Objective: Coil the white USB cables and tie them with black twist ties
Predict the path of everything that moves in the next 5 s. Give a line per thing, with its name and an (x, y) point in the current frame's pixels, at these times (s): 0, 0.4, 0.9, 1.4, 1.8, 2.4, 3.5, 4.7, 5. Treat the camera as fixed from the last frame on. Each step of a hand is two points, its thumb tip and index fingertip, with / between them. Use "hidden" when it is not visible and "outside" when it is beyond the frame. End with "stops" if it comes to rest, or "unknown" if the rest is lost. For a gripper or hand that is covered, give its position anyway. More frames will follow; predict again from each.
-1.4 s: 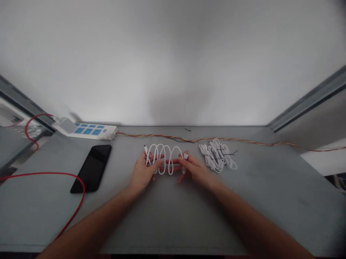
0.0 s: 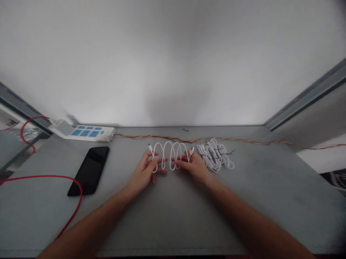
white USB cable: (170, 156) (170, 154) (169, 153) (169, 153) (169, 152) (168, 153) (171, 164) (169, 168) (171, 173)
left hand: (159, 156)/(158, 155) (157, 155)/(155, 154) (156, 154)/(154, 153) (162, 161)/(151, 156) (162, 160)/(151, 155) (161, 161)/(151, 155) (161, 162)/(164, 162) (166, 178)/(169, 161) (170, 180)/(172, 168)
right hand: (174, 161)/(179, 156) (174, 160)/(180, 155) (175, 158)/(181, 155) (175, 160)/(181, 155) (176, 159)/(183, 155) (175, 160)/(182, 155) (170, 164)/(173, 168) (166, 172)/(166, 164) (167, 169)/(168, 171)

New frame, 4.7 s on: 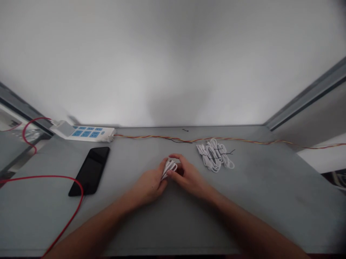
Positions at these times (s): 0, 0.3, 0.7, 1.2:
left hand: (167, 178)/(169, 161) (170, 180)/(173, 168) (167, 170)/(173, 163) unknown
right hand: (166, 172)/(166, 164) (167, 169)/(168, 171) (179, 155)/(176, 149) (181, 155)/(185, 142)

